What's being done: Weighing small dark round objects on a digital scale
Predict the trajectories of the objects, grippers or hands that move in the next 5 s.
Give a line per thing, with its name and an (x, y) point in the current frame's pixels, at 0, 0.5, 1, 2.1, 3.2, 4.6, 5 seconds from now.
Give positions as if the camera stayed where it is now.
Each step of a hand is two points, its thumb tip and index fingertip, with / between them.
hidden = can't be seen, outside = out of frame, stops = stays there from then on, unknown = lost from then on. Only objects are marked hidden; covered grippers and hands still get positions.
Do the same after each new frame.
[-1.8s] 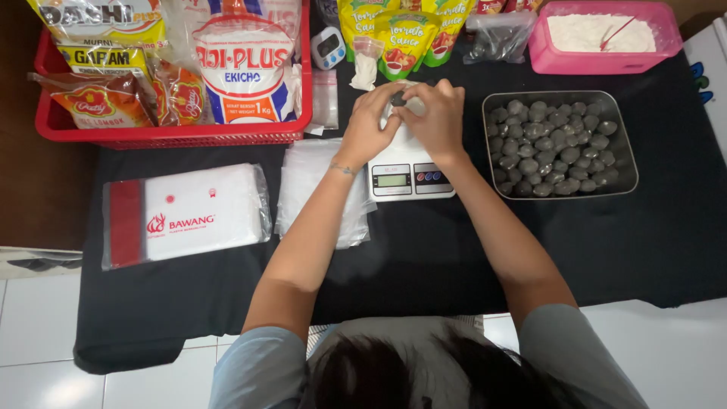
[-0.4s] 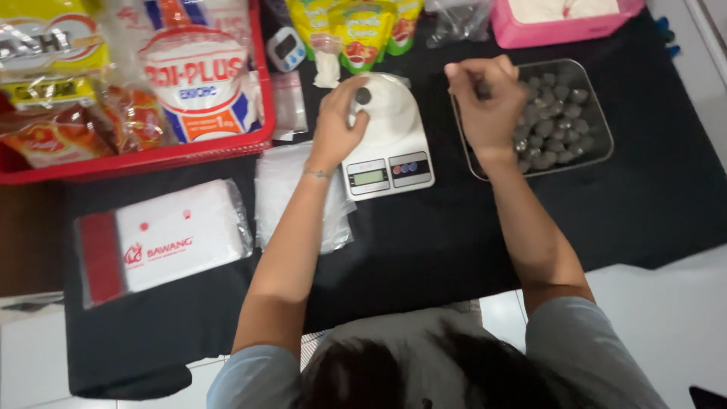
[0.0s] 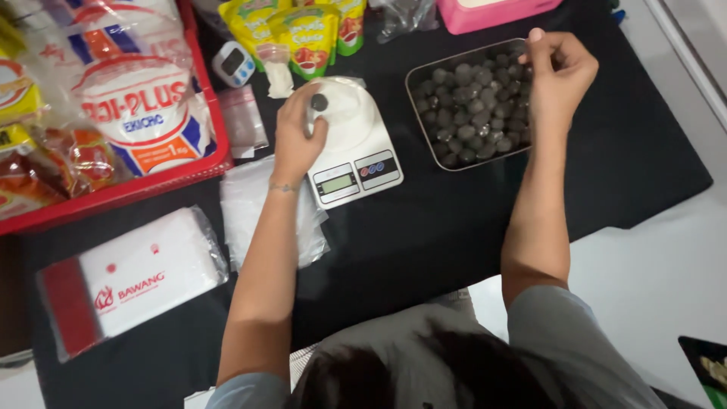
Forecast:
small dark round ball: hidden hidden (506, 87) (506, 59) (481, 63) (427, 80) (394, 85)
right hand: (537, 30)/(530, 52) (510, 92)/(504, 71) (503, 97)/(492, 77) (501, 69)/(510, 43) (465, 74)/(493, 57) (417, 91)/(427, 72) (386, 95)/(392, 74)

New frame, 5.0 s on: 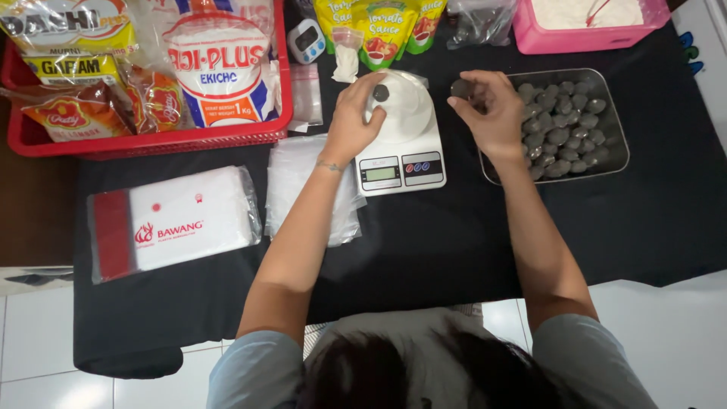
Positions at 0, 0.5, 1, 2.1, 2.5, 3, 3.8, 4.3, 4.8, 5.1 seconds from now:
small dark round ball: (460, 89) (413, 86) (398, 86) stops
right hand: (452, 97)/(463, 77) (413, 97)/(413, 79) (400, 95)/(400, 81) (393, 93)/(397, 81) (412, 75)/(410, 76) (483, 65)/(480, 69) (564, 120)/(568, 110) (546, 134)/(549, 111) (542, 135)/(550, 110) (551, 126)/(569, 100)

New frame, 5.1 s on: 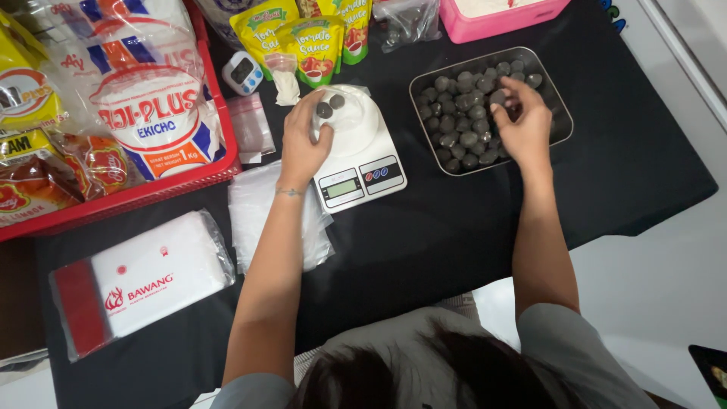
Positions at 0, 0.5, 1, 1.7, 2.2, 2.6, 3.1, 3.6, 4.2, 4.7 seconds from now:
small dark round ball: (498, 99) (507, 88) (505, 92) (505, 88) (503, 87) (501, 93) stops
right hand: (494, 108)/(503, 81) (496, 99)/(516, 83) (491, 103)/(518, 87) (491, 98)/(509, 79) (495, 98)/(513, 76) (485, 104)/(513, 72) (487, 103)/(513, 75) (485, 102)/(508, 83) (484, 103)/(517, 89) (486, 100)/(516, 86)

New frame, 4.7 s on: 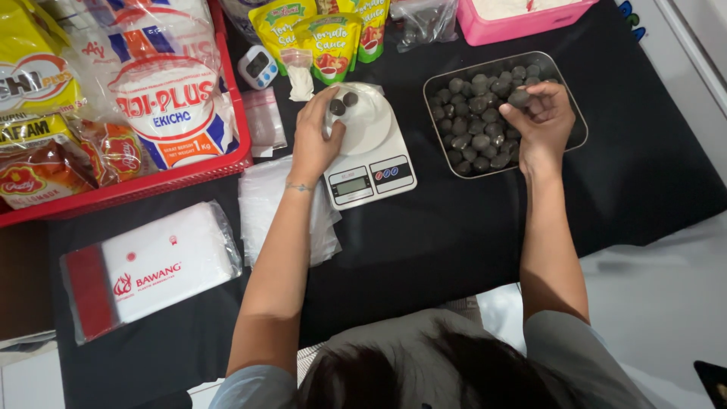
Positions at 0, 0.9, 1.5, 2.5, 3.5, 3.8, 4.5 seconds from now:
small dark round ball: (518, 99) (517, 95) (500, 83) (359, 105) stops
right hand: (501, 104)/(532, 91) (500, 102)/(526, 84) (490, 93)/(509, 75) (363, 113)/(356, 94) (367, 103)/(361, 92) (367, 100)/(362, 94) (446, 72)/(446, 70)

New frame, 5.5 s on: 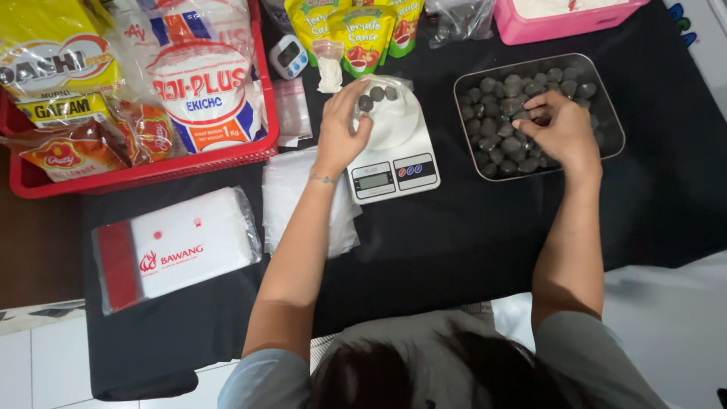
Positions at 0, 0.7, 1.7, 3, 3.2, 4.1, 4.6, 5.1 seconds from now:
small dark round ball: (521, 116) (544, 94) (567, 82) (568, 79) (568, 80) (570, 76) (573, 77) (578, 72)
right hand: (517, 124)/(527, 110) (538, 101)/(552, 75) (546, 85)/(585, 75) (547, 83)/(585, 73) (546, 82)/(585, 75) (557, 76)/(579, 76) (572, 71)/(567, 78) (600, 68)/(566, 71)

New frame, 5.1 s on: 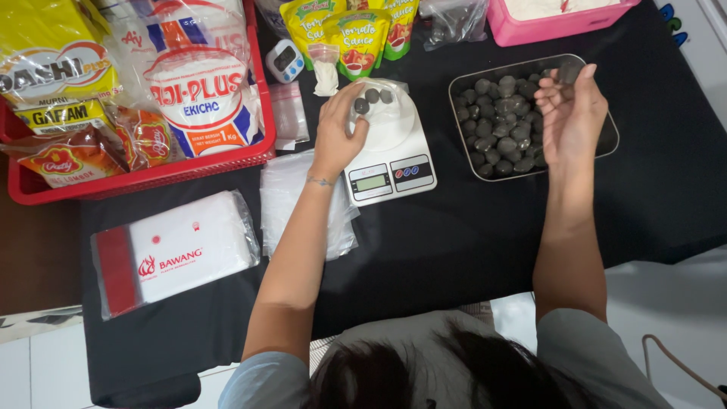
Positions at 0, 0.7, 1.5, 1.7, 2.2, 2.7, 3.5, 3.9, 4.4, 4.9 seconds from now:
small dark round ball: (570, 72) (569, 71) (554, 70) (554, 69) (551, 71) (549, 73) (505, 76) (436, 78) (380, 105) (379, 106)
right hand: (591, 68)/(559, 71) (591, 66)/(560, 69) (540, 88)/(568, 64) (540, 89)/(568, 65) (541, 90)/(566, 72) (542, 88)/(563, 74) (501, 83)/(512, 65) (432, 91)/(439, 68) (385, 112)/(380, 94) (380, 108)/(381, 99)

